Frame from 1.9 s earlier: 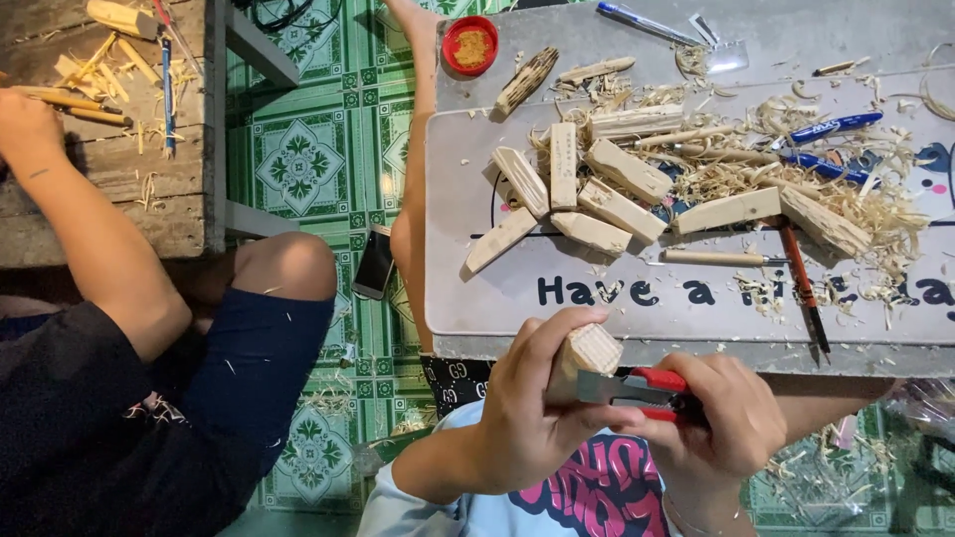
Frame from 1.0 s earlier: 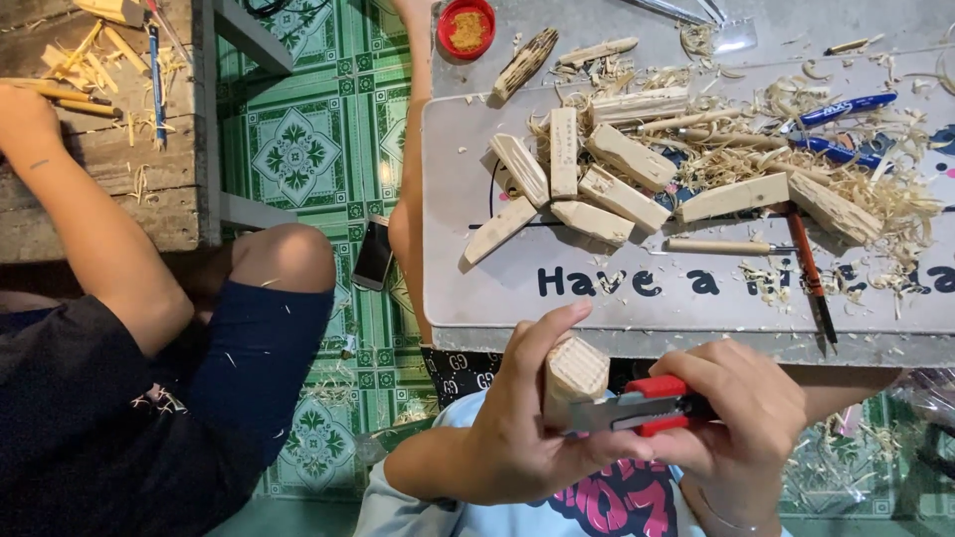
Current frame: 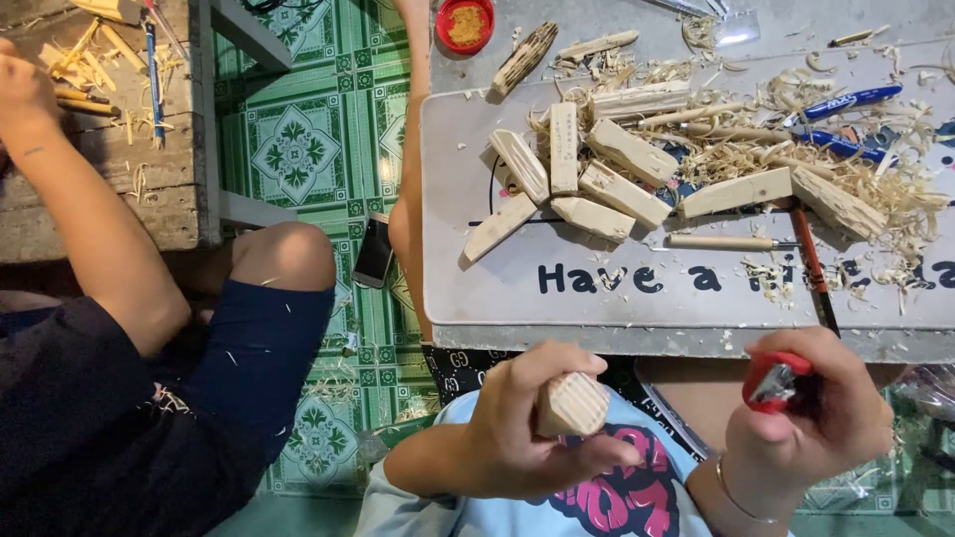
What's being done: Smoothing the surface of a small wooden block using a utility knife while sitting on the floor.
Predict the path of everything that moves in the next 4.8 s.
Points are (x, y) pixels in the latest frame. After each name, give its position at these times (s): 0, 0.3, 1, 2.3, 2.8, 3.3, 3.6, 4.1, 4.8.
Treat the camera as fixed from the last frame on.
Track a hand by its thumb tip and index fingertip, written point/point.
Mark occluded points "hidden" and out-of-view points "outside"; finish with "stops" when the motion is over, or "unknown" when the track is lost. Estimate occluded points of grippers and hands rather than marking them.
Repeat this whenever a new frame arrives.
small pale wooden block: (570, 404) (579, 421) (556, 377) (564, 411) (557, 395) (560, 371) (553, 370) (561, 375) (568, 378)
red utility knife: (776, 382) (752, 383) (728, 376) (637, 434) (631, 436) (635, 410) (633, 409) (678, 394) (635, 408)
left hand: (629, 460)/(583, 358) (629, 455)/(601, 380) (597, 375)/(570, 319) (612, 399)/(587, 365) (603, 421)/(575, 352) (622, 401)/(578, 332) (615, 406)/(568, 334) (624, 513)/(564, 300) (634, 471)/(582, 322)
right hand: (756, 420)/(774, 346) (723, 410)/(737, 352) (698, 402)/(722, 344) (609, 479)/(643, 392) (604, 479)/(635, 395) (606, 454)/(637, 377) (604, 450)/(634, 376) (648, 435)/(663, 366) (609, 454)/(629, 375)

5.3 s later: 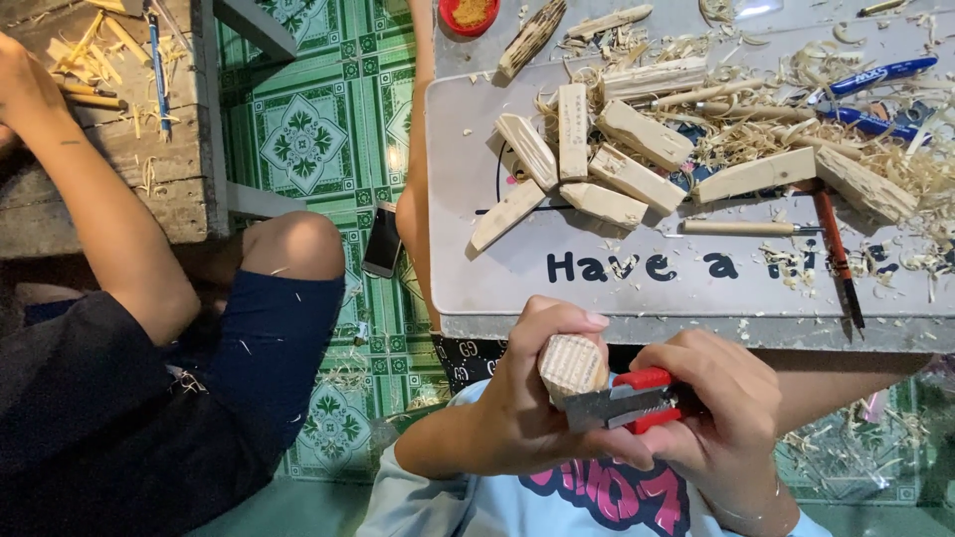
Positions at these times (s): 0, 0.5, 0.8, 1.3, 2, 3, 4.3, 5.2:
small pale wooden block: (573, 370) (576, 381) (572, 374) (573, 376) (580, 373) (580, 390) (564, 356) (620, 381)
red utility knife: (645, 401) (642, 404) (640, 398) (643, 400) (647, 397) (653, 411) (640, 381) (718, 346)
left hand: (638, 463)/(591, 311) (638, 460)/(588, 338) (633, 444)/(586, 334) (638, 445)/(587, 335) (638, 440)/(593, 334) (635, 462)/(608, 371) (637, 421)/(578, 322) (660, 484)/(630, 342)
right hand: (620, 447)/(639, 371) (621, 458)/(637, 372) (608, 449)/(635, 378) (601, 445)/(633, 370) (608, 438)/(641, 378) (607, 445)/(666, 375) (613, 438)/(642, 354) (631, 402)/(653, 373)

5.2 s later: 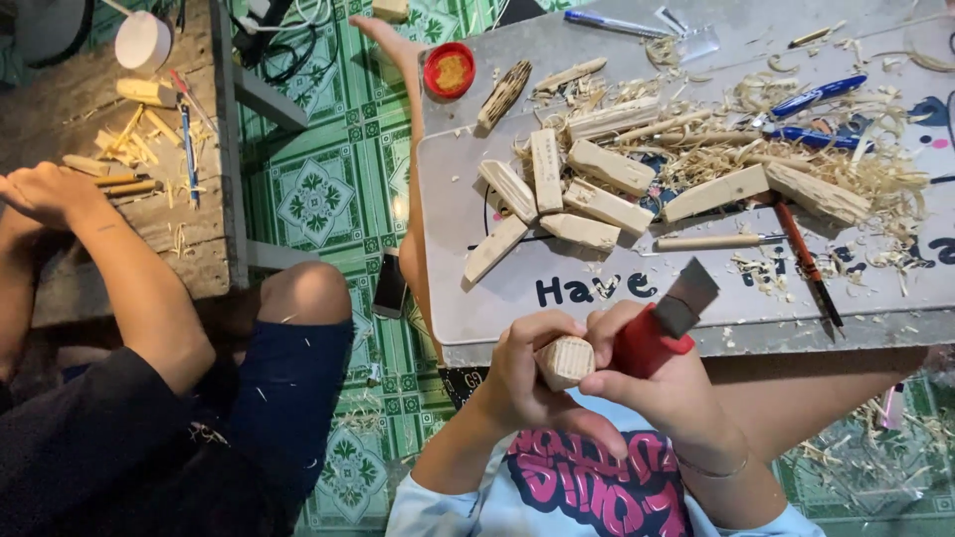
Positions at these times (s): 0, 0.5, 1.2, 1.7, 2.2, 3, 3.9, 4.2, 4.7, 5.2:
small pale wooden block: (566, 362) (585, 375) (537, 332) (543, 320) (545, 317) (563, 328) (548, 322) stops
red utility knife: (657, 331) (663, 348) (681, 312) (675, 296) stops
left hand: (609, 453)/(572, 329) (629, 418)/(594, 338) (558, 341)/(549, 312) (459, 318)/(453, 282) (562, 356)/(526, 309) (577, 387)/(551, 284) (393, 282)/(390, 266) (398, 261)/(382, 240) (422, 268)/(407, 242) (431, 241)/(415, 215)
right hand: (588, 388)/(605, 361) (605, 391)/(618, 374) (648, 332)/(651, 309) (644, 314)/(638, 308) stops

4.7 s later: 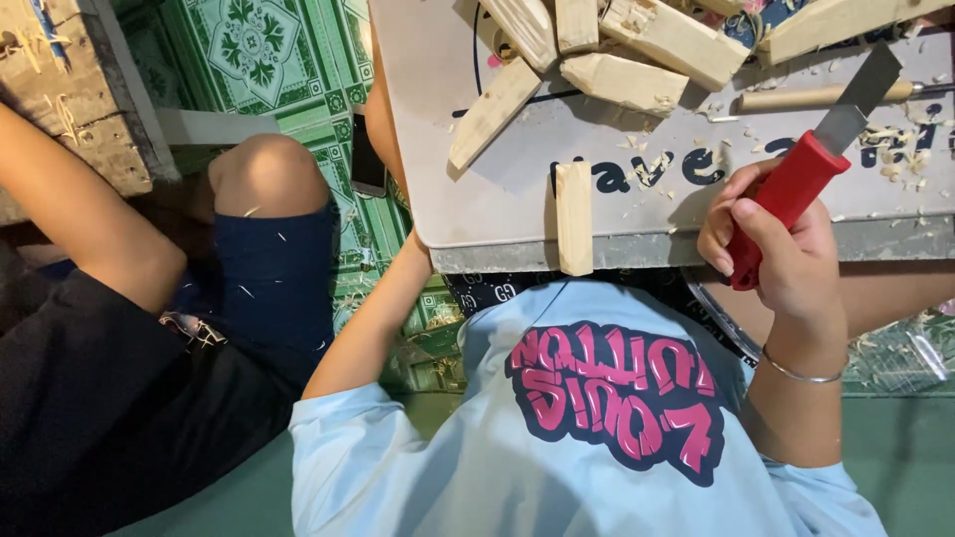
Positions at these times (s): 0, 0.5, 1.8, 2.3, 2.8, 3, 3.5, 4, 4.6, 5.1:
small pale wooden block: (575, 218) (575, 218) (590, 225) (602, 237) stops
red utility knife: (797, 178) (794, 181) (656, 280) (651, 293) (656, 313) (646, 318) (878, 244) (806, 173) (823, 182) (825, 158)
left hand: (405, 137)/(378, 99) (412, 96)/(385, 55) (591, 258)/(582, 177) (618, 245)/(609, 197) (612, 243)/(610, 194) (614, 240)/(593, 187) (619, 371)/(620, 360) (585, 288)/(577, 233) (526, 285)/(523, 239) (533, 298)/(544, 285)
right hand: (736, 206)/(730, 191) (733, 209)/(726, 196) (659, 321)/(657, 253) (641, 319)/(654, 275) (672, 316)/(649, 292) (656, 321)/(642, 296) (852, 240)/(864, 195) (787, 185)/(760, 150) (799, 187)/(809, 142) (712, 163)/(759, 129)

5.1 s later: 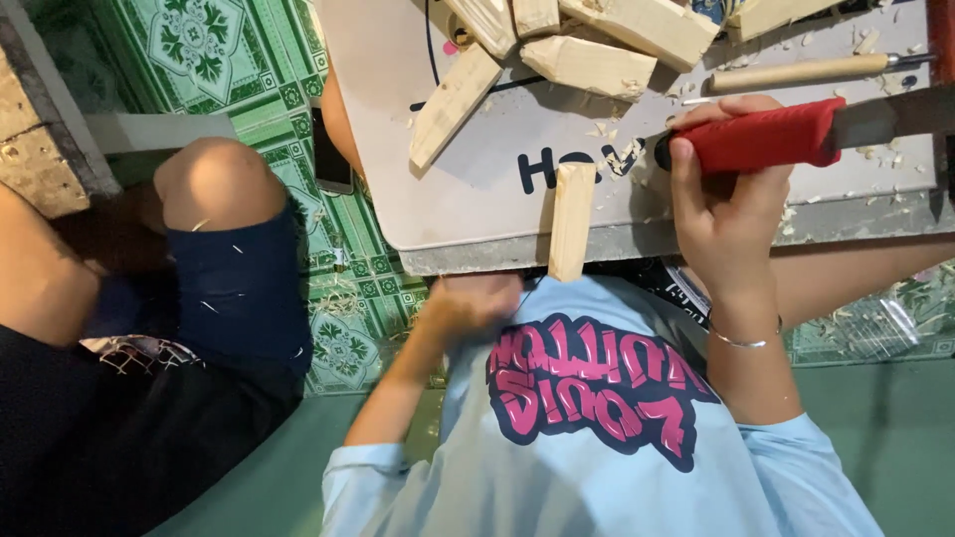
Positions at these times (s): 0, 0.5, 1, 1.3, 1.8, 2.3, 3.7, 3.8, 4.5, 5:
red utility knife: (791, 136) (623, 258) (600, 255) (598, 254) (600, 266) (614, 284) (615, 260) stops
left hand: (504, 288)/(515, 274) (568, 227)/(551, 159) (566, 220)/(556, 156) stops
right hand: (677, 143)/(723, 107) (621, 320)/(651, 242) (608, 321)/(619, 243) (605, 323)/(617, 240) (614, 328)/(617, 255) (624, 357)/(638, 274) (625, 325)/(639, 240) (626, 325)/(639, 239) (623, 328)/(637, 241) (638, 309)/(628, 236)

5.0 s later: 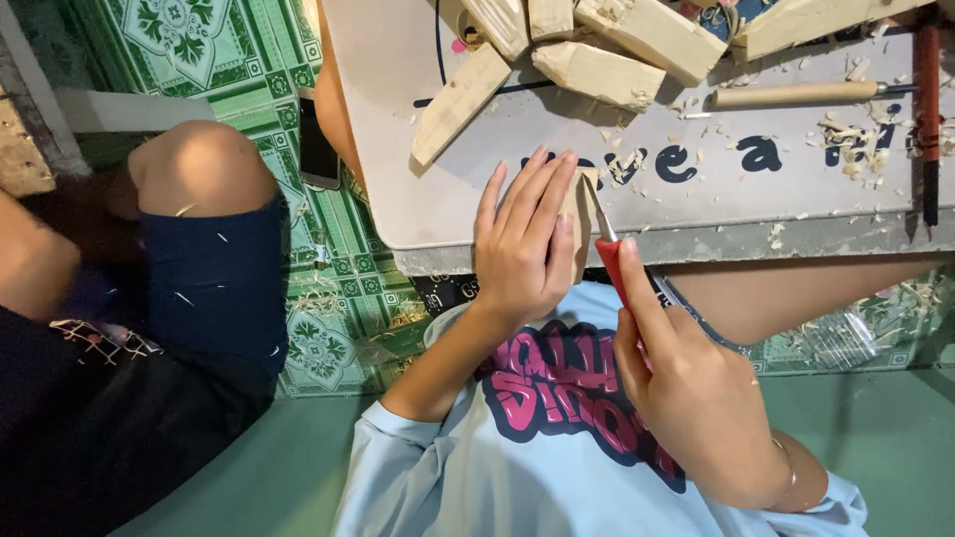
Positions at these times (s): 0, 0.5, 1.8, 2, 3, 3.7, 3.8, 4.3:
red utility knife: (613, 263) (611, 259) (611, 264) (610, 266) (611, 265) (614, 271) (614, 272) (617, 286)
right hand: (639, 315)/(633, 243) (634, 319)/(629, 240) (632, 322)/(626, 244) (629, 326)/(628, 245) (622, 323)/(633, 254) (624, 329)/(636, 263) (625, 332)/(636, 265) (632, 340)/(635, 274)

